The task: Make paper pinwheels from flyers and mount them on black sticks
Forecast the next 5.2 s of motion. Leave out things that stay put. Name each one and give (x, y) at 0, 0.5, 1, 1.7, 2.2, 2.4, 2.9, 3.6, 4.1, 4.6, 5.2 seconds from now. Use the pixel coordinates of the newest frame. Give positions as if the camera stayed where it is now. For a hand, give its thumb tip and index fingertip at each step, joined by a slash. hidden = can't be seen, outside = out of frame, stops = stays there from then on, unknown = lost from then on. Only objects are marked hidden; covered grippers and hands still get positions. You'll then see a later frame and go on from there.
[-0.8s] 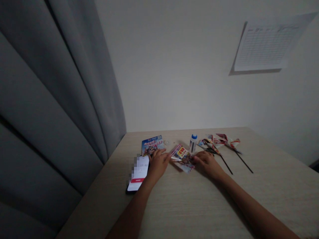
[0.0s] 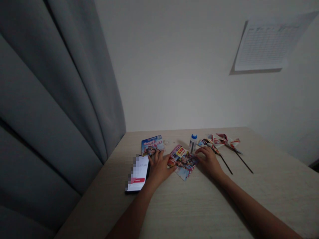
pink square flyer with yellow price label: (181, 162) (182, 161) (181, 161) (179, 160) (177, 158) (177, 157) (178, 155) (179, 150) (180, 148) (167, 142) (167, 141)
black-handled scissors: (207, 150) (206, 151) (206, 156) (207, 162) (190, 155) (190, 152) (191, 150) (196, 148) (199, 146) (191, 159) (186, 165)
left hand: (176, 167)/(171, 156) (175, 167)/(171, 155) (172, 165)/(170, 156) (169, 165)/(168, 152) (169, 162)/(168, 152) (170, 162)/(168, 152) (169, 161)/(168, 151) (177, 161)/(174, 162) (176, 161)/(173, 162) (175, 153)/(171, 156) (173, 152)/(170, 154)
right hand: (196, 155)/(196, 154) (211, 154)/(209, 153) (210, 158)/(210, 156) (210, 167)/(205, 160) (194, 158)/(189, 153) (194, 154)/(189, 150) (194, 152)/(189, 148) (197, 150)/(193, 145) (199, 149)/(198, 144) (191, 161)/(190, 161) (186, 170)/(183, 167)

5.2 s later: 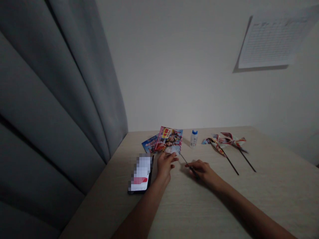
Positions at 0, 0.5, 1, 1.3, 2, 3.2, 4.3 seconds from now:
pink square flyer with yellow price label: (169, 141) (169, 140) (169, 141) (169, 141) (169, 141) (174, 141) (176, 142)
left hand: (176, 152)/(173, 153) (176, 152)/(172, 153) (176, 152)/(172, 153) (176, 153)/(172, 154) (177, 153)/(172, 154) (182, 155)/(177, 156) (183, 156)/(179, 156)

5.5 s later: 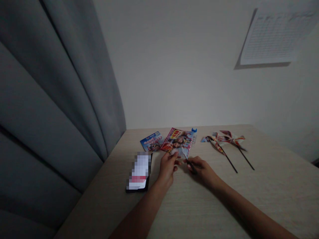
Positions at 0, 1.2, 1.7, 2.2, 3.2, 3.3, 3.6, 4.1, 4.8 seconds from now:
pink square flyer with yellow price label: (178, 142) (184, 153) (186, 149) (184, 146) (172, 139) (170, 138) (166, 137) stops
black-handled scissors: (188, 161) (200, 152) (201, 152) (199, 152) (194, 154) (192, 157) (189, 161) stops
left hand: (180, 152)/(177, 154) (177, 158)/(175, 159) (176, 150)/(175, 156) (189, 159)/(188, 158) (175, 150)/(174, 151) (173, 149)/(172, 151) stops
right hand: (187, 166)/(184, 163) (202, 157)/(198, 149) (202, 157)/(200, 148) (198, 156)/(198, 148) (193, 159)/(190, 154) (191, 162)/(189, 158) (189, 166)/(188, 166) (187, 169)/(186, 169) (188, 168)/(185, 167)

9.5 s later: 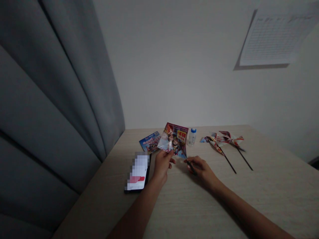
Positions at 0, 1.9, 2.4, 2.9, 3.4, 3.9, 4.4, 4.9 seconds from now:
pink square flyer with yellow price label: (174, 139) (181, 152) (187, 146) (185, 145) (181, 145) (169, 139) stops
black-handled scissors: (188, 162) hidden (204, 149) (201, 151) (197, 153) (191, 158) (187, 165) (186, 165)
left hand: (176, 150)/(173, 153) (173, 157)/(169, 160) (170, 150)/(167, 153) (184, 156)/(184, 158) (184, 155)/(182, 157) (172, 149)/(169, 150) stops

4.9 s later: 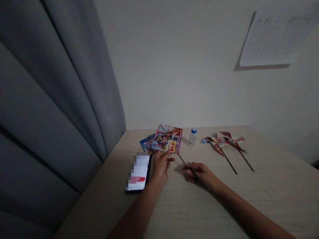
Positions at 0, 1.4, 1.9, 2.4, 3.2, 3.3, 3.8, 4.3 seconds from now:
pink square flyer with yellow price label: (167, 139) (170, 139) (170, 139) (173, 139) (174, 140) stops
left hand: (173, 150)/(169, 150) (174, 151)/(170, 150) (175, 151)/(171, 150) (177, 152)/(172, 152) (178, 153)/(174, 153) (178, 153)/(174, 153) (179, 154)/(175, 155) (179, 154)/(175, 155)
right hand: (186, 171)/(182, 172) (186, 170)/(182, 171) (186, 170)/(182, 171) (186, 169)/(182, 169) (186, 167)/(182, 168) (186, 167)/(182, 168) (186, 166)/(182, 168) (186, 165)/(182, 168)

